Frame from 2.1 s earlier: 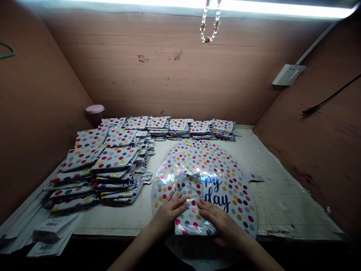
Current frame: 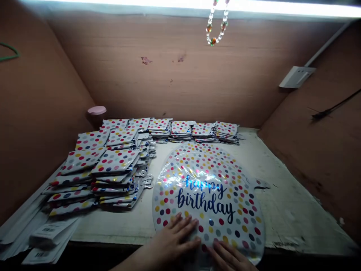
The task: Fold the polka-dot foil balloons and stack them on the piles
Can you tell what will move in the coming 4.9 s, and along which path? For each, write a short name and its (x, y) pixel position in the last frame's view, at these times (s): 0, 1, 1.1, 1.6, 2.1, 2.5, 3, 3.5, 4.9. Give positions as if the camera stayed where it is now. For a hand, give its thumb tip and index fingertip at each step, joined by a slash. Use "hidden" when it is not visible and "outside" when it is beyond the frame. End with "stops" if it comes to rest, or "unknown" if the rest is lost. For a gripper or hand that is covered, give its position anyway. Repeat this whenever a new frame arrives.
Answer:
polka-dot foil balloon: (206, 199) (205, 195) (204, 195) (205, 178) (205, 175) (204, 174) (206, 171) (203, 164) (199, 192)
left hand: (187, 259)/(202, 242) (193, 226)/(193, 210) (194, 225)/(200, 223) outside (187, 200)/(185, 179) (171, 190)/(177, 187) (166, 170)/(168, 171) (201, 171)/(200, 157) (184, 207)/(189, 208)
right hand: (219, 265)/(206, 259) (216, 226)/(219, 221) (220, 226)/(221, 226) (210, 165)/(215, 167) (221, 211)/(213, 188) (243, 208)/(233, 199) (247, 186)/(246, 189) (229, 160)/(230, 158) (206, 197)/(205, 206)

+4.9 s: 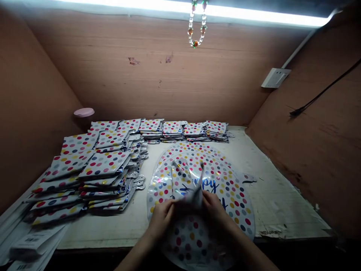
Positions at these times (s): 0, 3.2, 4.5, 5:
polka-dot foil balloon: (188, 190) (238, 137) stops
polka-dot foil balloon: (213, 188) (206, 188) (198, 173) (201, 171)
left hand: (176, 206)/(180, 206) (177, 249)/(184, 246) (186, 202)/(188, 184) (155, 183)/(163, 180)
right hand: (197, 195)/(196, 203) (225, 267)/(213, 254) (225, 176)/(227, 181) (241, 193)/(233, 188)

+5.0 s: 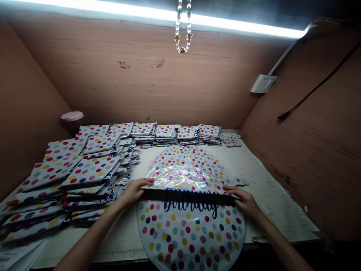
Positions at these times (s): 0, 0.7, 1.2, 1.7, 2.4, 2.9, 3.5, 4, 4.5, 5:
polka-dot foil balloon: (189, 178) (187, 163) (182, 111) (200, 224) (171, 194) (173, 199) (171, 198) (171, 213) (171, 195) (169, 191)
left hand: (146, 189)/(155, 185) (192, 180)/(194, 164) (163, 115)/(167, 111) (179, 209)/(188, 208) (164, 209)/(162, 198) (159, 209)/(153, 197) (182, 225)/(179, 202) (166, 229)/(174, 212) (160, 194)/(153, 182) (162, 199)/(165, 184)
right hand: (233, 197)/(225, 192) (216, 160)/(218, 162) (204, 194)/(205, 180) (202, 206)/(198, 197) (185, 191)/(185, 197) (187, 196)/(186, 201) (163, 176)/(164, 165) (190, 227)/(179, 212) (180, 187)/(180, 183) (166, 210)/(164, 188)

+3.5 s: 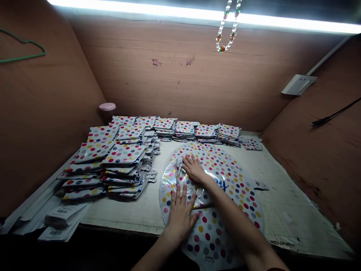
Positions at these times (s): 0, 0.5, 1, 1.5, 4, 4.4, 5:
polka-dot foil balloon: (192, 188) (193, 201) (192, 186) (188, 183) (255, 137) (254, 142) (254, 142)
left hand: (200, 215)/(197, 194) (185, 215)/(193, 202) (180, 184)/(174, 172) (181, 189)/(183, 176) unknown
right hand: (183, 168)/(183, 158) (209, 218)/(198, 202) (199, 180)/(198, 177) (185, 199)/(184, 179) (241, 148)/(239, 144) (237, 253)/(228, 246) (227, 248)/(224, 250)

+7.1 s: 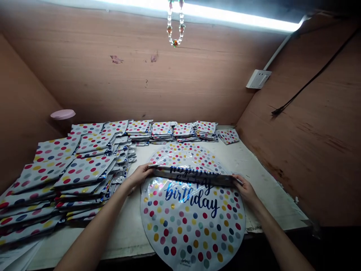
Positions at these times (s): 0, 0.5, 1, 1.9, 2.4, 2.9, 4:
polka-dot foil balloon: (191, 167) (190, 162) (187, 172) (180, 208) (180, 185) (186, 183) (186, 207)
left hand: (155, 168)/(158, 168) (185, 167)/(184, 154) unknown
right hand: (232, 178)/(228, 178) (219, 158)/(221, 157) (202, 187)/(203, 173) (203, 218)/(195, 207) (192, 191)/(191, 198) (189, 177)/(190, 173) (200, 206)/(194, 205)

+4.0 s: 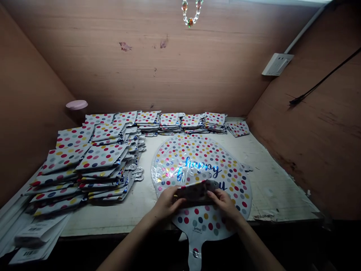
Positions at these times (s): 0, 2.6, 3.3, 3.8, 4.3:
polka-dot foil balloon: (195, 193) (238, 126) stops
right hand: (208, 193)/(202, 192) (219, 231)/(208, 223) (205, 224)/(199, 221) (210, 171)/(208, 175) (216, 195)/(216, 184)

